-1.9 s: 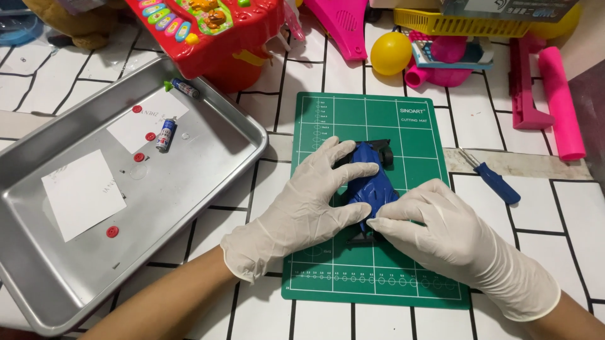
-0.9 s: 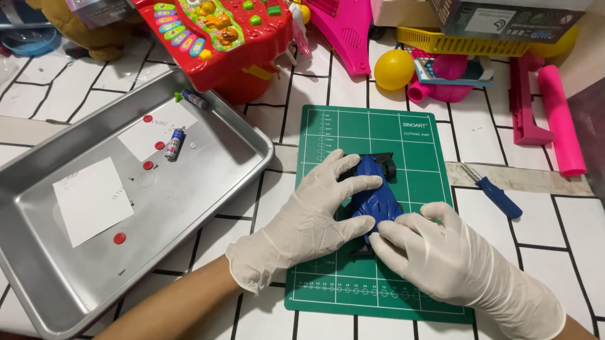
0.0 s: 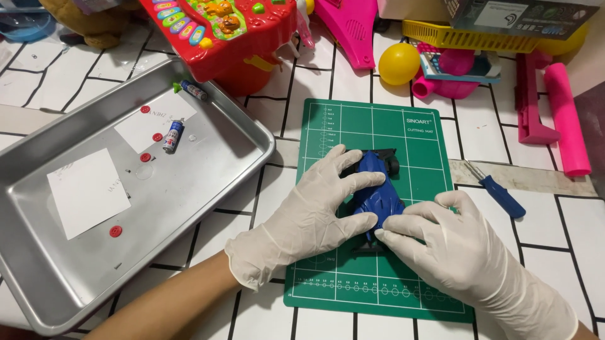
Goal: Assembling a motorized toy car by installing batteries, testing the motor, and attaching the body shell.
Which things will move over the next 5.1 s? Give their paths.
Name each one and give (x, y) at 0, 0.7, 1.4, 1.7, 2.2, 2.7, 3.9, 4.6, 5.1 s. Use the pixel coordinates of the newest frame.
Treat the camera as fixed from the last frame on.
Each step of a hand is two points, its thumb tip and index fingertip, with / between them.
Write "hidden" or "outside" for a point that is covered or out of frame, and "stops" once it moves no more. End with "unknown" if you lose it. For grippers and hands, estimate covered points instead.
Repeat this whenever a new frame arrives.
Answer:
small red roller: (115, 231) (115, 231) (115, 231) (115, 231) (115, 231) (118, 234) (354, 251) stops
left hand: (373, 223)/(381, 180) (373, 223)/(382, 181) (376, 224)/(382, 180) (376, 224)/(382, 180) (277, 199)/(286, 178) (109, 252)/(125, 244) (351, 261)/(365, 238) (353, 263)/(367, 238) (354, 259)/(369, 243)
right hand: (390, 233)/(382, 232) (383, 235)/(389, 234) (384, 228)/(381, 219) (382, 230)/(382, 221) (422, 204)/(438, 172) (415, 234)/(509, 138) (396, 226)/(415, 154) (393, 230)/(402, 162) (392, 231)/(398, 164)

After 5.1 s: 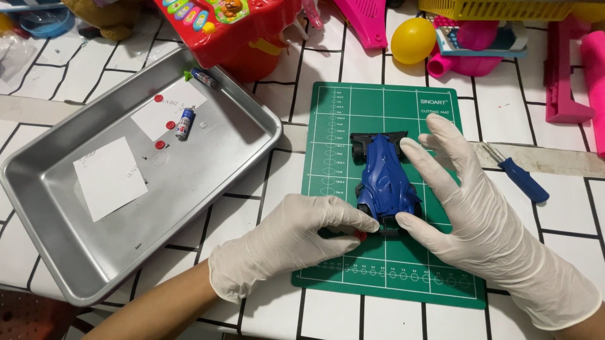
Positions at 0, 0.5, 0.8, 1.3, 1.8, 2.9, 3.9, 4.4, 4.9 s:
small red roller: (160, 144) (160, 144) (160, 144) (160, 144) (160, 144) (160, 144) (296, 186) (382, 211) (405, 219)
left hand: (360, 242)/(375, 226) (360, 247)/(376, 232) (360, 247)/(375, 232) (362, 238)/(369, 217) (362, 237)/(372, 216) (341, 209)/(346, 196) (155, 126)/(153, 112) (374, 214)/(384, 188) (399, 220)/(409, 202)
right hand: (399, 215)/(404, 145) (398, 216)/(402, 147) (398, 217)/(401, 148) (399, 217)/(400, 147) (398, 217)/(400, 148) (398, 219)/(400, 149) (419, 194)/(436, 141) (402, 224)/(415, 193) (407, 212)/(409, 197)

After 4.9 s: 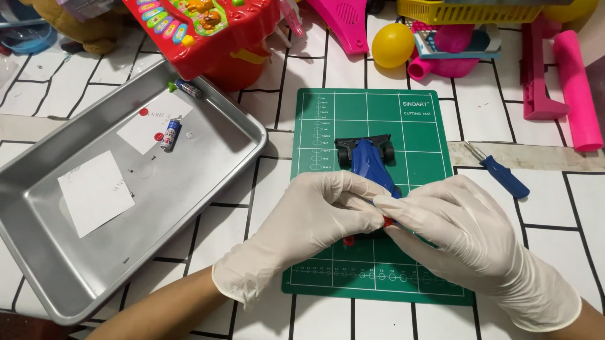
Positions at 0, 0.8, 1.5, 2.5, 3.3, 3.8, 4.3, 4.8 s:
blue toy car: (372, 173) (373, 184) stops
small red roller: (387, 221) (410, 236) (411, 241) hidden (412, 241) stops
left hand: (381, 223)/(390, 204) (376, 247)/(390, 195) (374, 247)/(388, 198) (373, 246)/(388, 197) (373, 244)/(388, 197) (372, 245)/(388, 196) (374, 236)/(374, 183) (129, 117)/(131, 108)
right hand: (389, 215)/(388, 200) (416, 249)/(420, 235) (414, 248)/(413, 235) (420, 237)/(407, 229) (419, 244)/(404, 237) (416, 251)/(405, 230) (417, 248)/(405, 231) (426, 214)/(413, 190)

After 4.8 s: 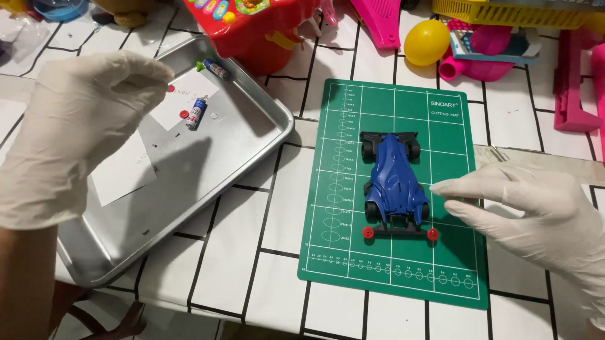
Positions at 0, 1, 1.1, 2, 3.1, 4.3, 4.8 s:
blue toy car: (394, 182) (394, 182) (394, 182) (394, 182) (408, 202) (402, 204) (402, 204)
small red roller: (433, 234) (433, 234) (433, 234) (433, 234) (441, 265) stops
small red roller: (184, 114) (198, 92) (265, 125) (434, 186) (425, 156) stops
left hand: (165, 88)/(168, 79) (185, 90)/(200, 57) (257, 107)/(267, 71) (414, 194)/(429, 150) (410, 230)/(415, 196) (389, 204)/(376, 191) (178, 96)/(169, 81)
right hand: (451, 212)/(440, 186) (446, 191)/(446, 168) (443, 188)/(446, 167) (429, 186)/(442, 178) (427, 158)/(429, 149) (449, 154)/(450, 142) (452, 156)/(455, 142)

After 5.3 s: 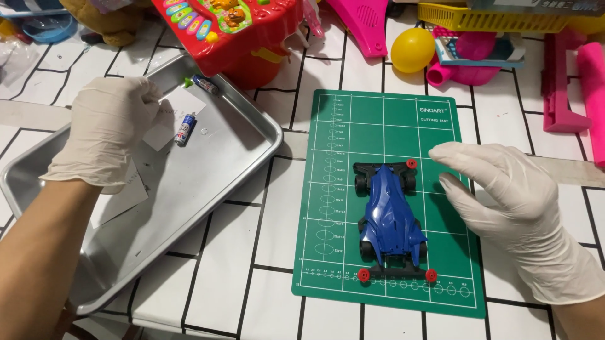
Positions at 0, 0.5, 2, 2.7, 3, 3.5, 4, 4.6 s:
small red roller: (203, 126) (261, 149) (355, 162) stops
blue-handled screwdriver: (522, 181) (522, 181) (522, 181) (522, 181) (522, 181) (505, 177) (497, 167) (479, 193)
left hand: (164, 106)/(154, 103) (259, 159)/(269, 140) (350, 170)/(363, 140) (349, 169)/(367, 143) (335, 166)/(359, 140) (146, 151)/(152, 137) (120, 143)/(144, 137) (301, 190)/(310, 128)
right hand: (443, 165)/(442, 153) (440, 166)/(440, 154) (441, 170)/(428, 159) (478, 146)/(474, 137) (520, 149)/(523, 126) (503, 189)/(500, 160) (500, 171)/(491, 150) (462, 186)/(449, 161)

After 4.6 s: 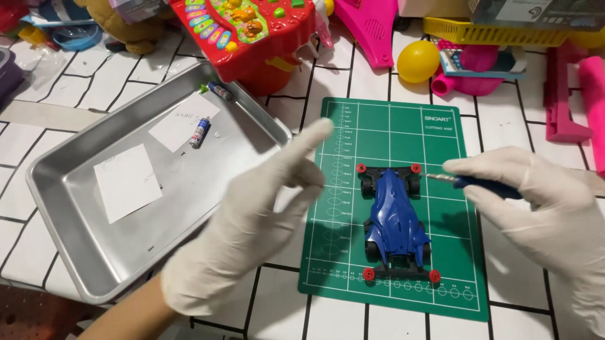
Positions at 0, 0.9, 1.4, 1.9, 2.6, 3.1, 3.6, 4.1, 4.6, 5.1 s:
blue-handled screwdriver: (477, 185) (435, 201) (427, 202) (418, 201) (447, 216) (452, 231) (417, 243) (397, 261) (391, 268) (382, 269)
tiny dark screw: hidden (383, 202) (383, 203) (383, 204) (385, 209) (386, 224) hidden hidden hidden hidden
left hand: (311, 189)/(322, 129) (375, 200)/(378, 144) (377, 202)/(382, 147) (374, 202)/(382, 149) (379, 207)/(385, 152) (381, 226)/(393, 165) (357, 247)/(336, 253) (356, 266)/(358, 264) (357, 279)/(368, 268) (358, 279)/(372, 272)
right hand: (465, 189)/(453, 165) (431, 211)/(424, 193) (430, 213)/(424, 193) (427, 210)/(418, 195) (422, 227)/(453, 197) (449, 256)/(452, 194) (417, 259)/(427, 215) (402, 270)/(388, 238) (399, 281)/(389, 248) (409, 288)/(381, 256)

